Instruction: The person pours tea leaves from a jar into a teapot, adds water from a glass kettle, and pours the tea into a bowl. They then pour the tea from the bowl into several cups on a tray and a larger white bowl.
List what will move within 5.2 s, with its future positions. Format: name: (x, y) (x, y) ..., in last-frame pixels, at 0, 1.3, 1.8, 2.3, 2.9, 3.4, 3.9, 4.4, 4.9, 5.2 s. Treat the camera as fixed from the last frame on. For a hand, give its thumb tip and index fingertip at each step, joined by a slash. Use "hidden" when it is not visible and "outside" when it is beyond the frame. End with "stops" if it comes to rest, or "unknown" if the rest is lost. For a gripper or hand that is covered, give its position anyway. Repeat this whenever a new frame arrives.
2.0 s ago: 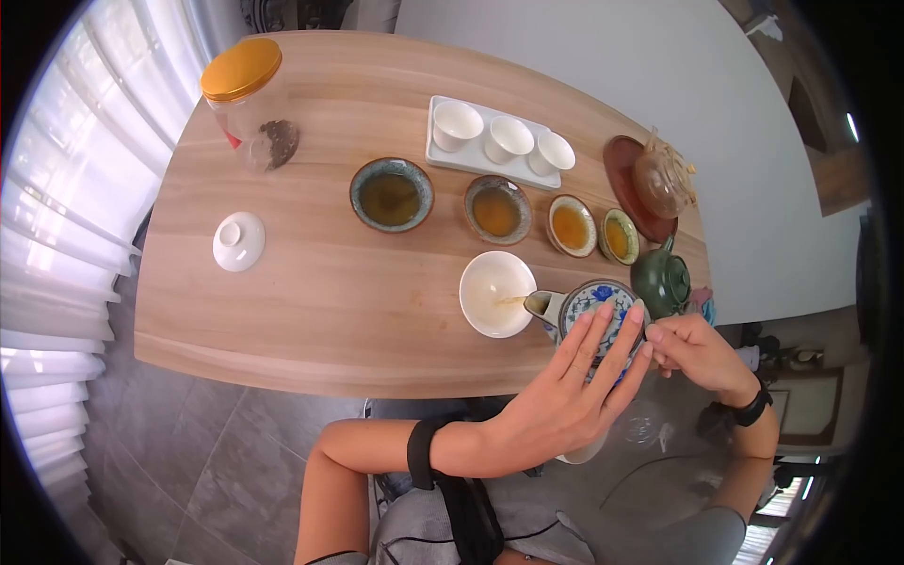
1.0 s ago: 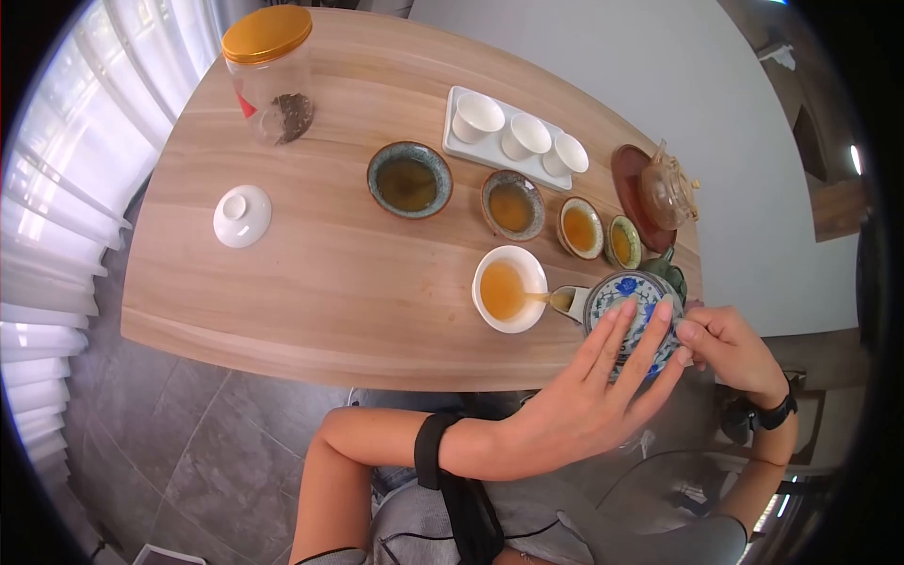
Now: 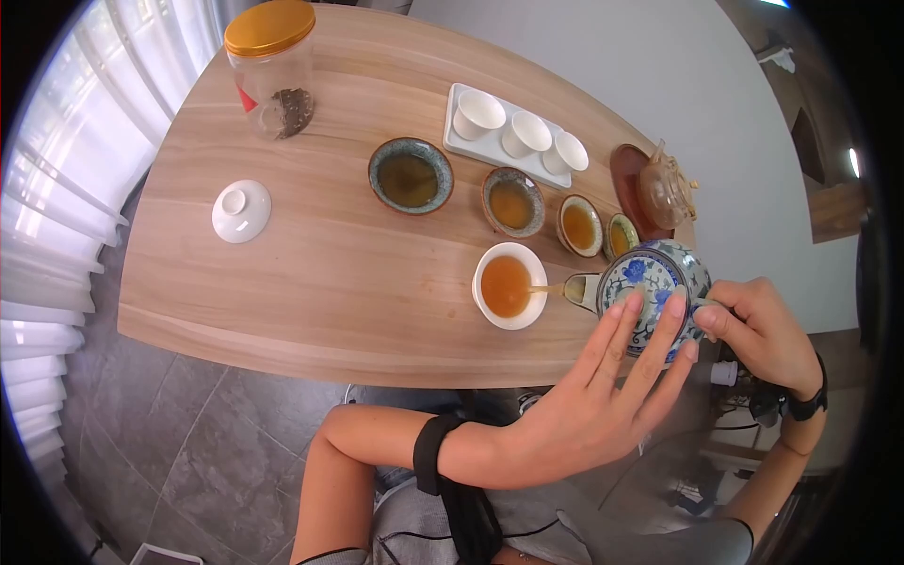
blue and white porcelain teapot: (653, 294) (617, 312) (657, 273) (630, 148) (606, 147) stops
white gaiwan lid: (242, 210) (242, 210) (242, 210) (242, 210) (242, 210) (255, 216) (540, 285) (535, 285) (539, 295) (531, 299)
left hand: (649, 396)/(680, 340) (608, 406)/(644, 358) (699, 399)/(752, 334) (295, 220)/(240, 167) (267, 240)/(217, 192) (252, 216)/(244, 191) (540, 302)/(552, 270) (531, 302)/(555, 286) (538, 304)/(562, 300) (541, 295)/(556, 290)
right hand: (698, 314)/(718, 330) (649, 355)/(663, 356) (697, 325)/(679, 339) (650, 165)/(635, 172) (624, 161)/(612, 165) (674, 236)/(663, 222) (641, 235)/(635, 224) (635, 234)/(629, 222) stops

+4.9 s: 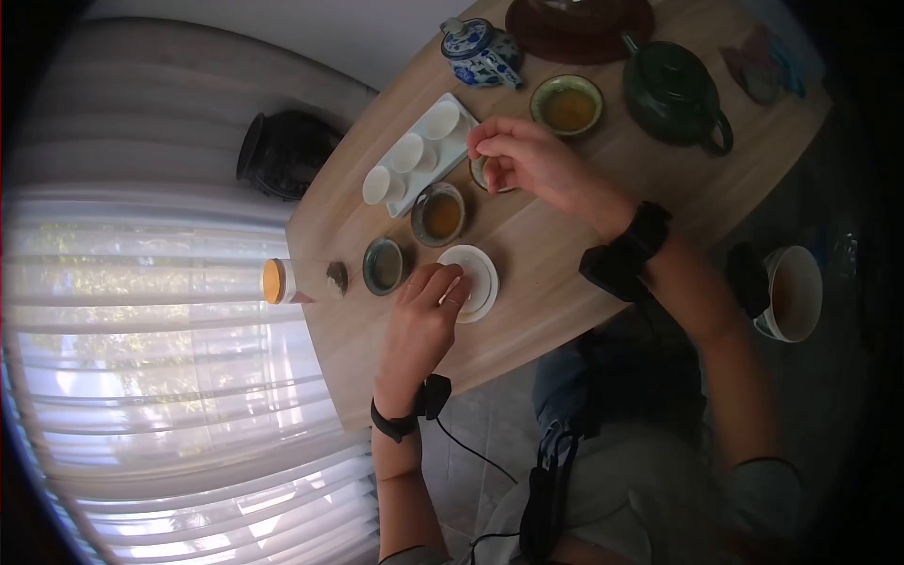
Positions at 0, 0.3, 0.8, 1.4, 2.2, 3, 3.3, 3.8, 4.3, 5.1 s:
left hand: (452, 299)/(466, 280) (450, 290)/(466, 271) (463, 285)/(450, 275) (450, 300)/(465, 281) (455, 279)/(446, 265) (453, 295)/(467, 281) (454, 288)/(462, 266) (459, 280)/(443, 267) (449, 297)/(463, 281) (452, 279)/(441, 268)

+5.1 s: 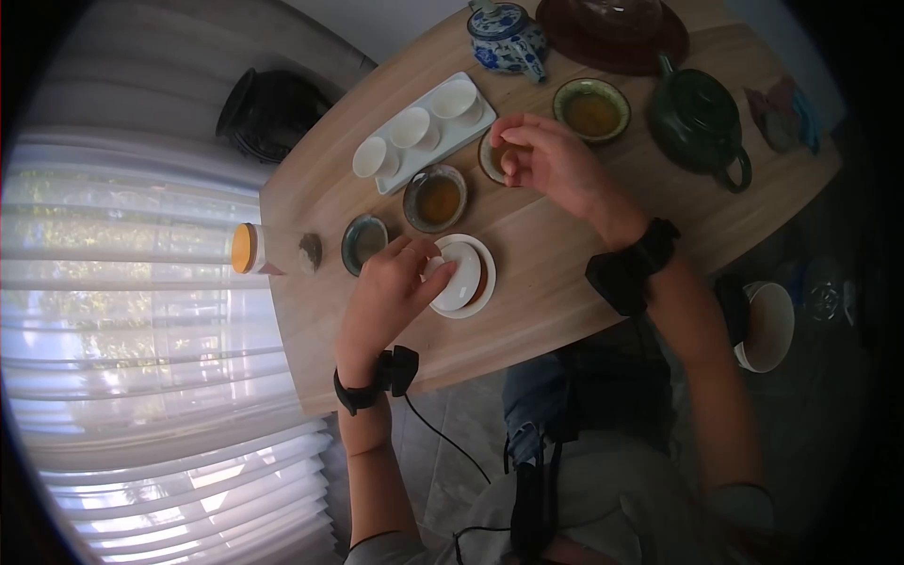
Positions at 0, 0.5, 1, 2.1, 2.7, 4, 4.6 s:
white gaiwan lid: (455, 275) (460, 269) (456, 278) (454, 272) (431, 282) (423, 272) (424, 276)
left hand: (449, 269)/(437, 255) (453, 285)/(451, 268) (441, 283)/(448, 260) (451, 280)/(441, 268) (354, 241)/(354, 240) (302, 243)/(304, 247) (298, 246)/(300, 249)
right hand: (509, 132)/(497, 134) (509, 131)/(496, 133) (508, 132)/(495, 133) (507, 130)/(492, 131) (472, 215)/(454, 207) (453, 328)/(394, 284) (451, 315)/(395, 285)

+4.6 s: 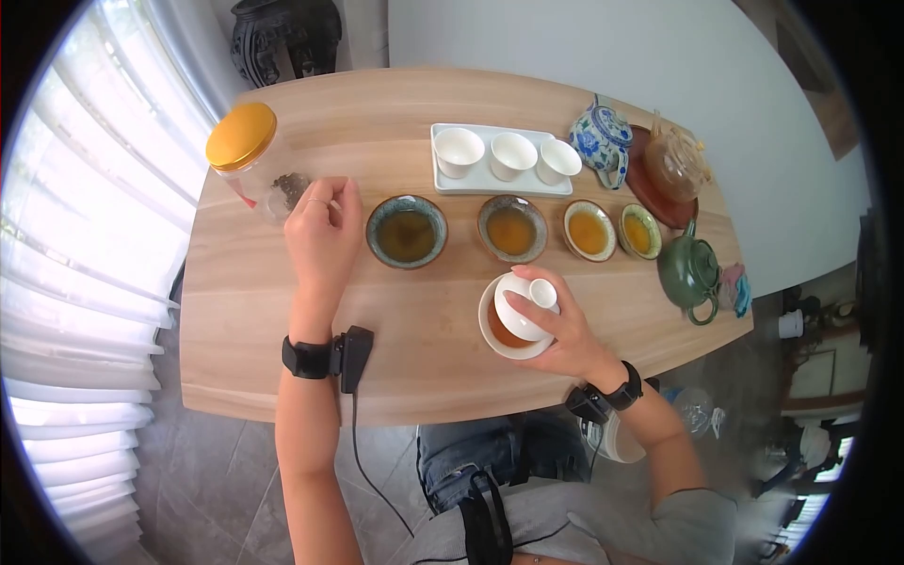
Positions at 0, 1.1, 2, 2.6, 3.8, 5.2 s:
white gaiwan lid: (525, 305) (495, 106) (484, 100) (488, 76) (556, 116) (559, 88)
white gaiwan bowl: (516, 319) (493, 136) (486, 129) (493, 107) (550, 144) (557, 117)
left hand: (352, 182)/(346, 189) (317, 181)/(312, 190) stops
right hand: (508, 351)/(502, 301) (483, 165)/(471, 86) (487, 156)/(455, 86) (498, 135)/(456, 72) (549, 169)/(531, 99) (569, 141)/(530, 76)

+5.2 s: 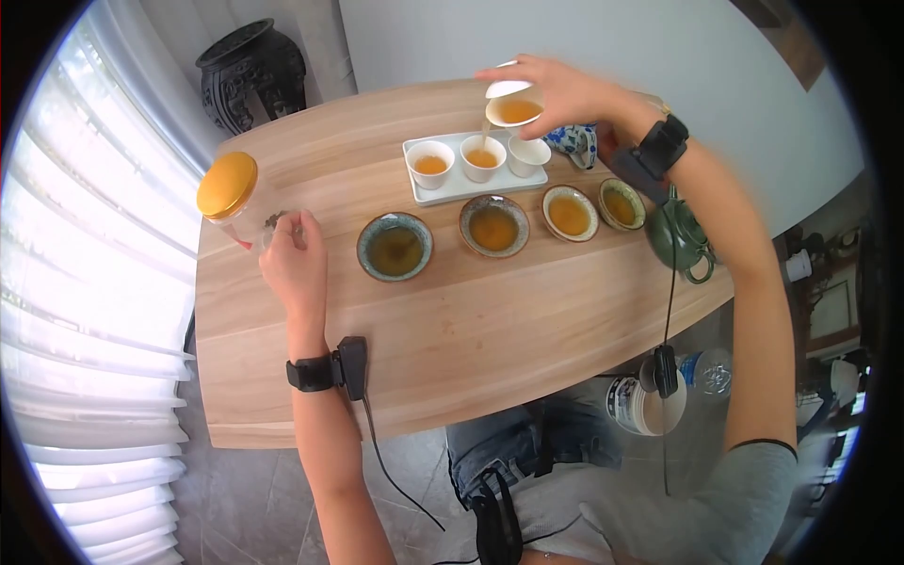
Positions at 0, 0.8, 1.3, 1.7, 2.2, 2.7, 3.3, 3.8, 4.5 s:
white gaiwan lid: (508, 83) (558, 110) (556, 106) (561, 77) (553, 64) (525, 96) (574, 116) (475, 309) (460, 316)
white gaiwan bowl: (516, 112) (563, 138) (567, 132) (576, 104) (578, 89) (542, 122) (587, 149) (494, 334) (471, 334)
left hand: (306, 213)/(304, 222) (308, 213)/(305, 222) (309, 213)/(308, 223) (307, 213)/(306, 222) (308, 213)/(306, 221) (311, 212)/(308, 224) (311, 214)/(308, 226) (394, 280)/(383, 290) (434, 319)/(428, 343)
right hand: (528, 132)/(479, 78) (563, 159)/(535, 94) (578, 151)/(530, 101) (590, 117)/(533, 74) (586, 93)/(531, 66) (557, 122)/(503, 111) (583, 177)/(553, 105) (501, 356)/(472, 320) (485, 354)/(458, 326)

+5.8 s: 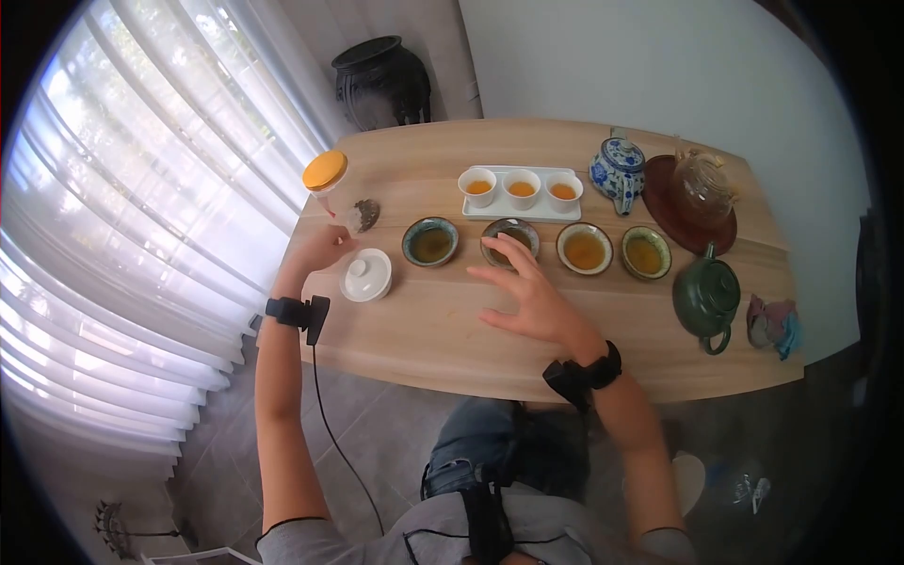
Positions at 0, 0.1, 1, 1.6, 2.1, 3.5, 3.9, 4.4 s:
light green ceramic tea bowl: (646, 253) (646, 253) (646, 253) (646, 253) (646, 253) (715, 173) (735, 168) (734, 170)
small clear glass strainer: hidden hidden hidden (751, 169) (746, 288) hidden hidden hidden
left hand: (357, 241)/(350, 245) (368, 223)/(360, 228) (499, 301)/(475, 303) stops
right hand: (486, 313)/(476, 272) (504, 295)/(499, 252) (722, 163)/(733, 151) (756, 155)/(763, 162) (752, 274)/(752, 279) (696, 181)/(737, 152) (719, 177)/(755, 147) (721, 180)/(754, 151)

